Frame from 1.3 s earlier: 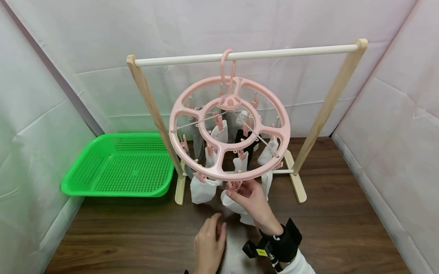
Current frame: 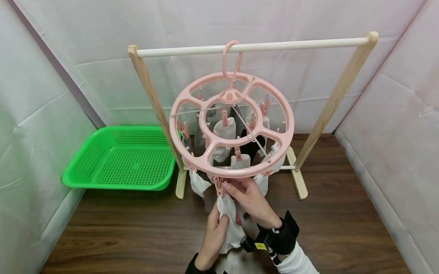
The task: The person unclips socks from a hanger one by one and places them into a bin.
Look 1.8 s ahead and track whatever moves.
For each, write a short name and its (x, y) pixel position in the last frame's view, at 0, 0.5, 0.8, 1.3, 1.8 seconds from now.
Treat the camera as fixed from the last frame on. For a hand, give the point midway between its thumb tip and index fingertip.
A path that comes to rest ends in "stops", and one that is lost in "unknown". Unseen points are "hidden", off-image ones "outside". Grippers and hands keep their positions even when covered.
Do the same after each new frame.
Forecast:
white sock: (230, 222) (231, 227) (230, 229) (219, 231) (190, 221)
left hand: (233, 206) (237, 213) (236, 213) (225, 215) (197, 206)
right hand: (224, 177) (223, 178) (225, 180) (233, 176) (239, 174)

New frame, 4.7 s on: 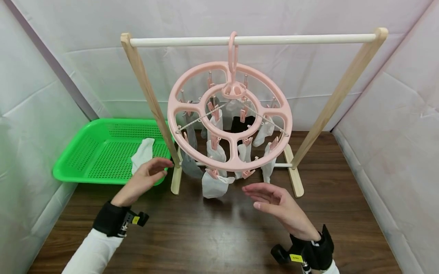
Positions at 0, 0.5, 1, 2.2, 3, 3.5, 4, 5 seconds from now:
pink round clip hanger: (230, 116) (230, 116) (230, 114) (229, 119) (229, 123) stops
white sock: (216, 185) (216, 185) (213, 184) (214, 200) (213, 202) (217, 211) (219, 211) (193, 209)
left hand: (173, 166) (192, 195) (195, 214) (204, 203) (221, 196) (221, 197) (222, 199) (196, 195)
right hand: (251, 193) (240, 182) (223, 168) (212, 175) (209, 179) (209, 178) (213, 176) (222, 169)

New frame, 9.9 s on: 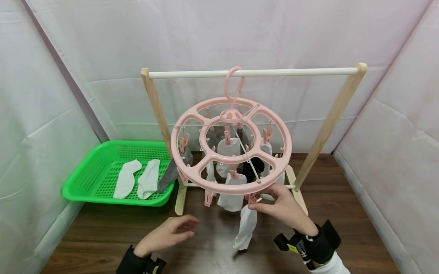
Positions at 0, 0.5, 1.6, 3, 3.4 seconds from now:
white sock: (245, 228) (232, 233) (225, 237) (194, 228) (172, 212)
left hand: (201, 224) (219, 221) (231, 224) (201, 213) (178, 199)
right hand: (250, 197) (235, 198) (227, 200) (258, 194) (263, 205)

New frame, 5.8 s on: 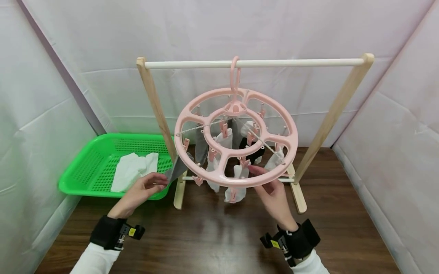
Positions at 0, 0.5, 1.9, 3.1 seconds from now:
gray sock: (177, 170) (191, 170) (223, 212) (227, 221)
left hand: (169, 180) (186, 186) (223, 209) (227, 221)
right hand: (253, 173) (257, 170) (223, 182) (229, 177)

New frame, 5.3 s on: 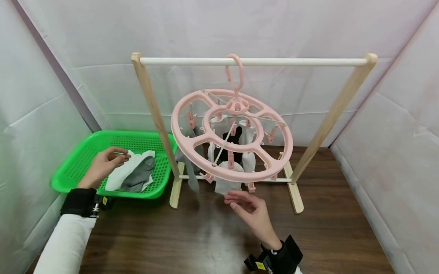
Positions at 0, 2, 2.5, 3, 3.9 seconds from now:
white sock: (228, 179) hidden (221, 187) (218, 188) (214, 197)

